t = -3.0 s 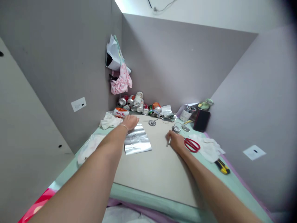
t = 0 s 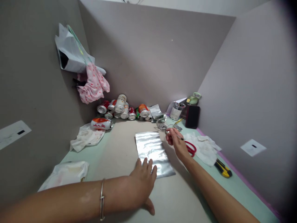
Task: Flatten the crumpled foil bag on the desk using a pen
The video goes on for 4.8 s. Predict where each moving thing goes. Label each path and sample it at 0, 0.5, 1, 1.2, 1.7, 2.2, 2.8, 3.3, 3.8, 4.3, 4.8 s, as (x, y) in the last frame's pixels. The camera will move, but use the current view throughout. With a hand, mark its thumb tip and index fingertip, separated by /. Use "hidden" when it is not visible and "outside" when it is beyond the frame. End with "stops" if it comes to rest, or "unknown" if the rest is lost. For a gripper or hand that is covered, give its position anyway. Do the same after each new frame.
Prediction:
silver foil sheet: (153, 152) (155, 159) (156, 163) (155, 163) (154, 163) (153, 162) stops
clear pen with black ends: (174, 135) (171, 143) (168, 151) (168, 153) (169, 154) (170, 156) (172, 154) stops
left hand: (156, 217)/(157, 167) (153, 181)/(156, 168) (151, 184)/(153, 171) (152, 184)/(154, 171) (152, 177)/(154, 169) (154, 175)/(154, 171) (154, 178)/(156, 168) (153, 180)/(156, 167) (153, 178)/(155, 166) (154, 177)/(156, 167) (153, 175)/(155, 166)
right hand: (170, 127)/(165, 131) (167, 136)/(164, 143) (157, 148)/(162, 156) (156, 150)/(161, 158) (158, 150)/(161, 157) (158, 152)/(161, 158) (161, 149)/(165, 156) (162, 147)/(167, 155) stops

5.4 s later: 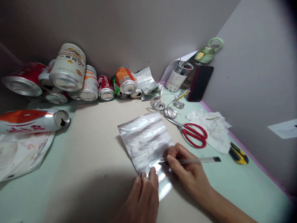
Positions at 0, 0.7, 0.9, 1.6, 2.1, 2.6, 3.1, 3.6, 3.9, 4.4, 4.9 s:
silver foil sheet: (147, 149) (147, 149) (149, 149) (164, 164) (163, 165) (162, 168) stops
clear pen with black ends: (188, 161) (187, 161) (194, 154) (198, 160) (175, 155) (174, 156) (174, 155) (175, 156) (175, 156) (178, 149) (176, 154)
left hand: (154, 191)/(156, 177) (154, 191)/(156, 177) (154, 193)/(155, 178) (150, 191)/(153, 173) (146, 186)/(151, 172) (146, 192)/(151, 173) (147, 194)/(151, 172) (146, 196)/(151, 171) (148, 199)/(151, 172) (144, 185)/(148, 175) (145, 186)/(149, 175)
right hand: (167, 152)/(175, 165) (166, 152)/(174, 165) (173, 146)/(176, 158) (162, 156)/(160, 159) (153, 153)/(158, 159) (152, 154)/(158, 160) (153, 154)/(158, 160) (153, 155)/(160, 163) (152, 156)/(161, 165) (157, 144)/(164, 153) (154, 148)/(158, 157)

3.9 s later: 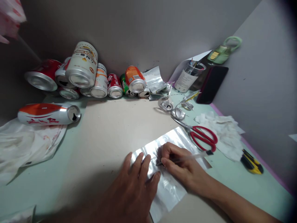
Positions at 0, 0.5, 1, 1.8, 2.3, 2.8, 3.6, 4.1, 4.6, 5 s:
silver foil sheet: (168, 170) (169, 169) (169, 169) (169, 169) (169, 169) (168, 170) (169, 164) (148, 144) (147, 145) (144, 146)
clear pen with black ends: (184, 159) (187, 152) (184, 156) (184, 158) (182, 157) (184, 157) (203, 161) (187, 141) (195, 166) (192, 168)
left hand: (153, 198)/(156, 172) (150, 185)/(153, 175) (150, 185)/(155, 174) (153, 187)/(155, 174) (150, 186)/(155, 174) (152, 186)/(156, 174) (149, 186)/(154, 171) (152, 190)/(156, 179) (153, 192)/(161, 179) (154, 192)/(162, 179)
right hand: (160, 156)/(168, 166) (164, 145)/(171, 154) (161, 149)/(165, 158) (161, 148)/(164, 157) (160, 151)/(165, 160) (160, 148)/(164, 157) (170, 149)/(174, 160) (168, 134)/(170, 143) (167, 159)/(174, 168) (166, 160)/(171, 168)

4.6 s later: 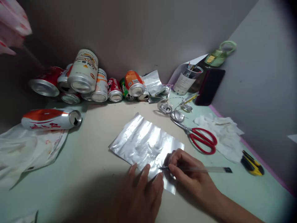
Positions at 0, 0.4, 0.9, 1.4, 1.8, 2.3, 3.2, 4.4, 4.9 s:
clear pen with black ends: (194, 169) (192, 170) (191, 175) stops
left hand: (154, 196)/(161, 182) (155, 196)/(162, 182) (158, 197)/(167, 186) (159, 199)/(166, 187) (159, 200)/(167, 186) (161, 201)/(167, 185) (162, 203)/(168, 186) (161, 202)/(168, 187) (159, 201)/(166, 186)
right hand: (166, 162)/(174, 171) (166, 163)/(171, 171) (163, 168)/(170, 177) (165, 163)/(171, 172) (164, 169)/(172, 179) stops

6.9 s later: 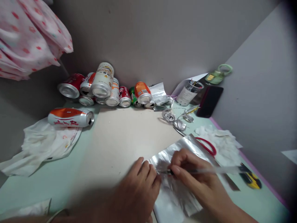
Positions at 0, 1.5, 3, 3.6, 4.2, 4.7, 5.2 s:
silver foil sheet: (182, 177) (175, 175) (171, 179) (170, 180) (170, 181) (170, 180) (172, 178)
clear pen with black ends: (202, 170) (185, 163) (199, 178) (198, 188) (197, 191) (195, 176) (203, 168)
left hand: (154, 213)/(157, 176) (157, 193)/(159, 176) (152, 203)/(159, 189) (153, 202)/(156, 196) (149, 205)/(157, 195) (149, 206)/(155, 199) outside/(160, 190)
right hand: (171, 162)/(176, 174) (164, 157)/(169, 167) (175, 167)/(183, 180) (172, 176)/(179, 188) (170, 180)/(179, 193) (174, 169)/(182, 182) (186, 162)/(191, 172)

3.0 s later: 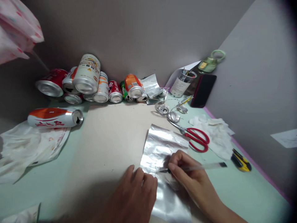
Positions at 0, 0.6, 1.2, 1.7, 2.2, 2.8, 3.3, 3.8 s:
clear pen with black ends: (191, 168) (190, 177) (189, 181) (187, 166) (194, 158) (192, 170) (192, 169) (192, 172)
left hand: (147, 196)/(153, 181) (148, 194)/(150, 188) (144, 198)/(151, 187) (144, 198)/(150, 192) (157, 214)/(155, 183) (157, 201)/(160, 177) (155, 195)/(160, 179) (156, 196)/(160, 179)
right hand: (167, 160)/(176, 171) (165, 168)/(172, 179) (163, 172)/(172, 184) (166, 161)/(175, 173) (178, 153)/(183, 162) (166, 163)/(175, 174) (167, 162)/(175, 172) (165, 165)/(174, 175)

